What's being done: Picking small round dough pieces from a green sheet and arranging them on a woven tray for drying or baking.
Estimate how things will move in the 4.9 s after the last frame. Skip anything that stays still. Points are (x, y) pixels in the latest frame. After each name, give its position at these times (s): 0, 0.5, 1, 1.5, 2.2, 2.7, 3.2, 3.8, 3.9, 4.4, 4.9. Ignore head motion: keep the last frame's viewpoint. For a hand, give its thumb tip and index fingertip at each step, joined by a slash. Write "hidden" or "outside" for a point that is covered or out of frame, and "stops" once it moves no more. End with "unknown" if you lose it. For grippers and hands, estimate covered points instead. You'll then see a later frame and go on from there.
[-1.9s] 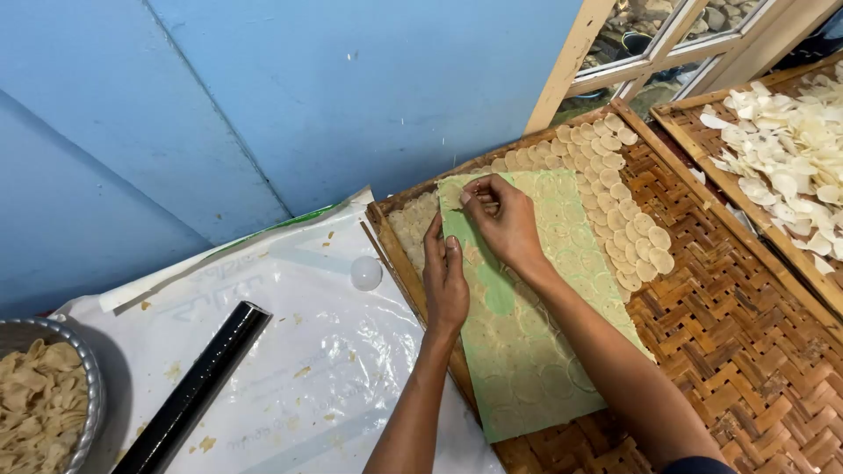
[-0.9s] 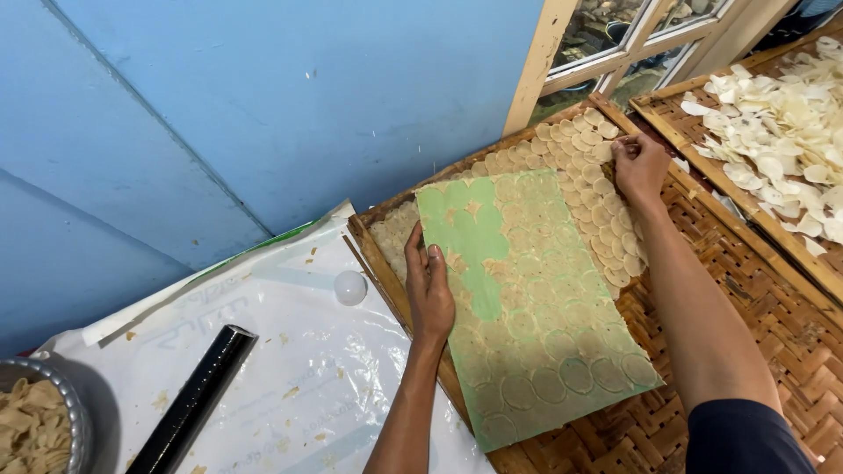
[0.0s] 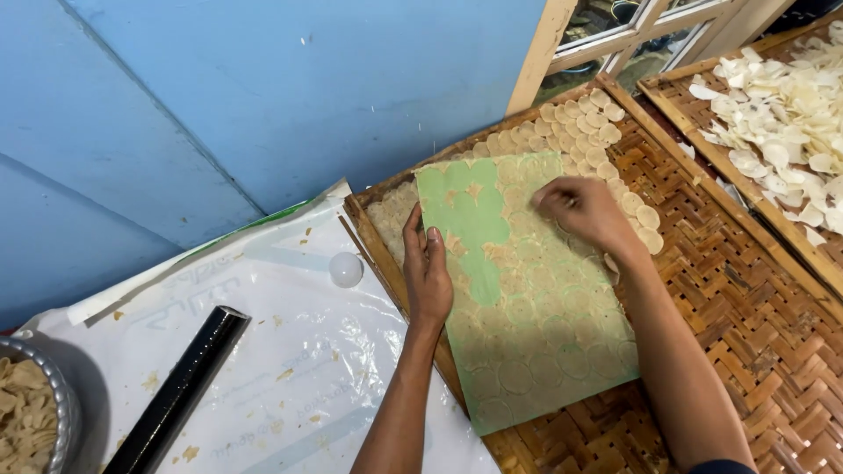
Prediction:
round beige dough piece: (520, 224) (520, 224) (523, 224) (559, 207) (623, 133) stops
right hand: (549, 207)/(539, 200) (531, 227)/(529, 220) (531, 230)/(533, 221) (571, 205)/(566, 198) (630, 128)/(636, 124) (609, 150)/(617, 144) (511, 256)/(505, 245) (520, 247)/(513, 246) (527, 248)/(522, 244) (506, 259)/(506, 251) (512, 256)/(507, 248)

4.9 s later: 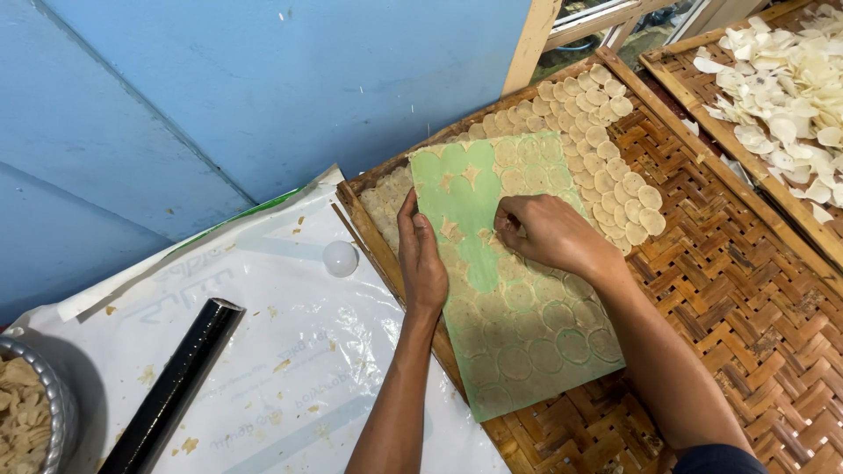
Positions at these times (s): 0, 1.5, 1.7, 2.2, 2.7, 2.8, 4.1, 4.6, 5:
round beige dough piece: (507, 232) (630, 109) (630, 108) (619, 108) stops
round beige dough piece: hidden hidden hidden (443, 250) (443, 250) (443, 250) (460, 236) (479, 203) (498, 195)
left hand: (419, 213)/(416, 185) (451, 225)/(445, 198) (450, 226)/(446, 199) (405, 213)/(420, 186) (394, 213)/(416, 185) (394, 213)/(417, 184) (398, 209)/(418, 183) (470, 226)/(467, 224) (469, 228)/(465, 226)
right hand: (512, 238)/(506, 229) (643, 107)/(648, 105) (647, 106)/(651, 104) (587, 154)/(590, 131) (456, 246)/(447, 232) (455, 247)/(447, 237) (477, 232)/(469, 226) (494, 202)/(489, 193) (505, 191)/(503, 182)

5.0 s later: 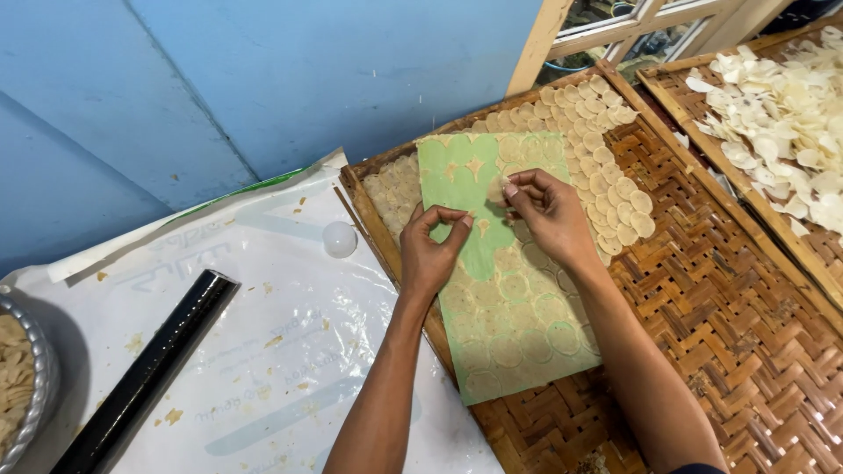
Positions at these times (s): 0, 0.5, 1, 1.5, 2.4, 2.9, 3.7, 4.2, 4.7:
round beige dough piece: (499, 194) (601, 166) (621, 139) hidden hidden hidden hidden hidden hidden
round beige dough piece: (448, 269) (448, 269) (448, 269) (448, 269) (446, 271) (558, 179) (624, 140) hidden hidden
left hand: (470, 223)/(466, 221) (465, 220)/(469, 223) (463, 219)/(466, 223) (419, 202)/(404, 169) (400, 202)/(398, 175) (407, 200)/(407, 175) (417, 202)/(417, 177) (411, 198)/(416, 172) (409, 198)/(416, 173)
right hand: (507, 189)/(505, 181) (595, 177)/(594, 171) (616, 144)/(620, 135) (582, 165)/(602, 142) (466, 279)/(459, 270) (570, 182)/(569, 172) (624, 140)/(629, 134) (549, 194)/(545, 175) (463, 278)/(462, 268)

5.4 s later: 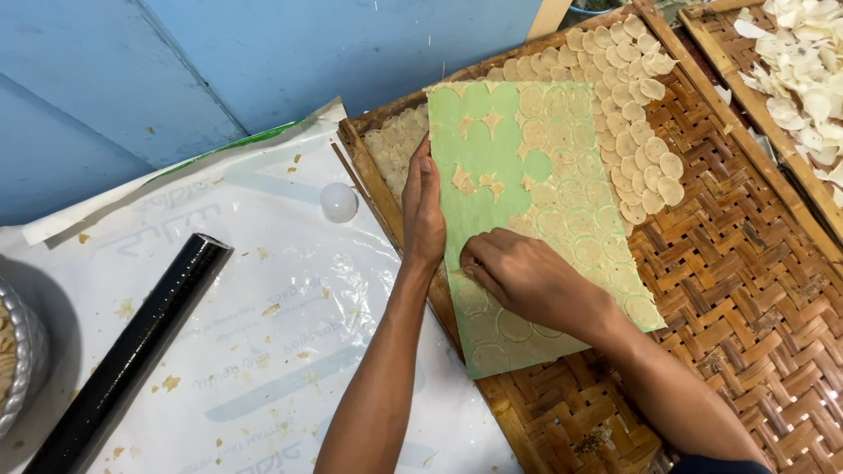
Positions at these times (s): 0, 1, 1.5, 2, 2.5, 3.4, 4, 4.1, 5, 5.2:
green plastic sheet: (533, 228) (531, 233) (533, 236) (537, 240) (542, 236) (540, 240) (542, 243) stops
round beige dough piece: (468, 269) (504, 174) (555, 147) (660, 106) (671, 88) hidden hidden hidden hidden hidden
round beige dough piece: hidden hidden (530, 231) (530, 231) (530, 231) (530, 231) (530, 231) (540, 226) (667, 122) (672, 118)
left hand: (424, 160)/(433, 132) (498, 205)/(491, 194) (488, 192)/(493, 194) (491, 193)/(491, 193) (491, 191)/(491, 194) (459, 163)/(421, 126) (460, 162)/(432, 130) (460, 161)/(434, 129) (452, 166)/(436, 135) (451, 168)/(435, 137)
right hand: (475, 268)/(476, 263) (522, 168)/(519, 161) (566, 144)/(570, 136) (664, 108)/(668, 101) (679, 82)/(681, 82) (532, 233)/(527, 223) (543, 231)/(542, 221) (543, 231)/(538, 230) (653, 125)/(657, 116) (656, 119)/(663, 114)

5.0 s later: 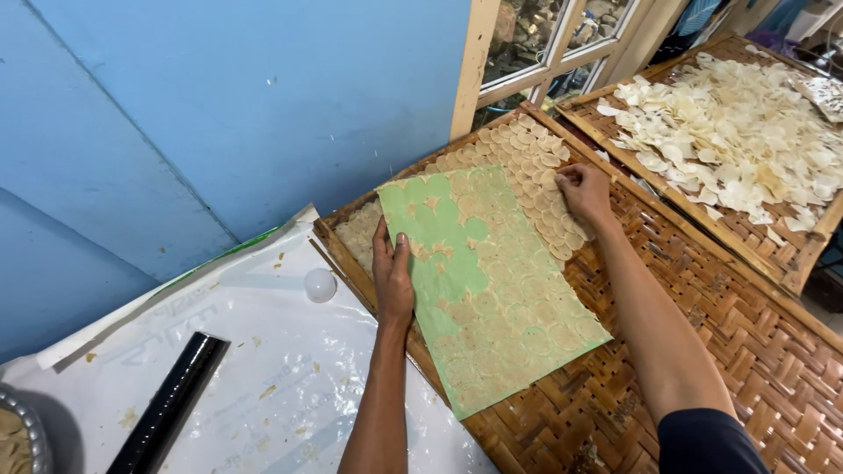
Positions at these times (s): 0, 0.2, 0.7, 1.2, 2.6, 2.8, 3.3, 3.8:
round beige dough piece: (486, 252) (486, 252) (486, 252) hidden (484, 250) (486, 248) (488, 245) (556, 176)
right hand: (552, 183)/(553, 176) (553, 179)/(557, 174) (548, 191)/(554, 177) (488, 250)/(485, 244) (488, 255)/(487, 247) (493, 254)/(488, 241) (497, 247)/(494, 241) (551, 178)/(554, 172)

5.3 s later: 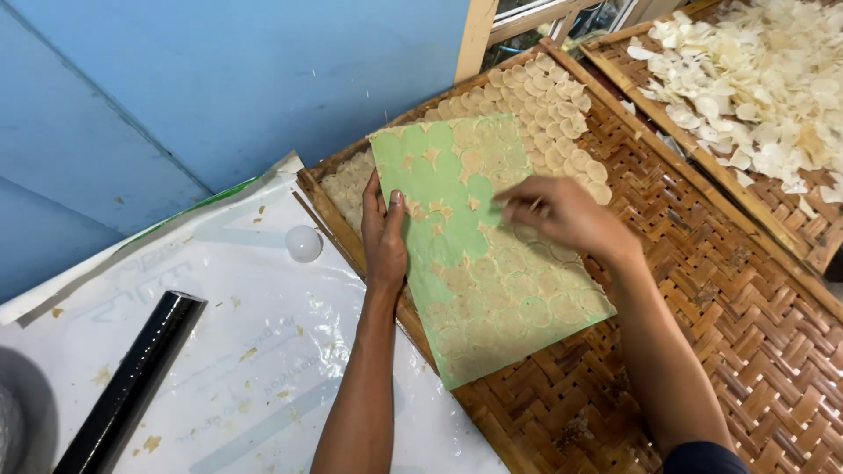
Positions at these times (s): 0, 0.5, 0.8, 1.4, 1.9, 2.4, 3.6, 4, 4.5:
round beige dough piece: (499, 241) (499, 241) (482, 249) (537, 198) (586, 118) (587, 120) hidden hidden hidden
right hand: (509, 214)/(498, 200) (493, 261)/(491, 262) (491, 266)/(491, 257) (549, 193)/(544, 188) (595, 118)/(596, 110) (597, 114)/(596, 116) (453, 265)/(454, 259) (457, 248)/(458, 238) (473, 244)/(463, 234)

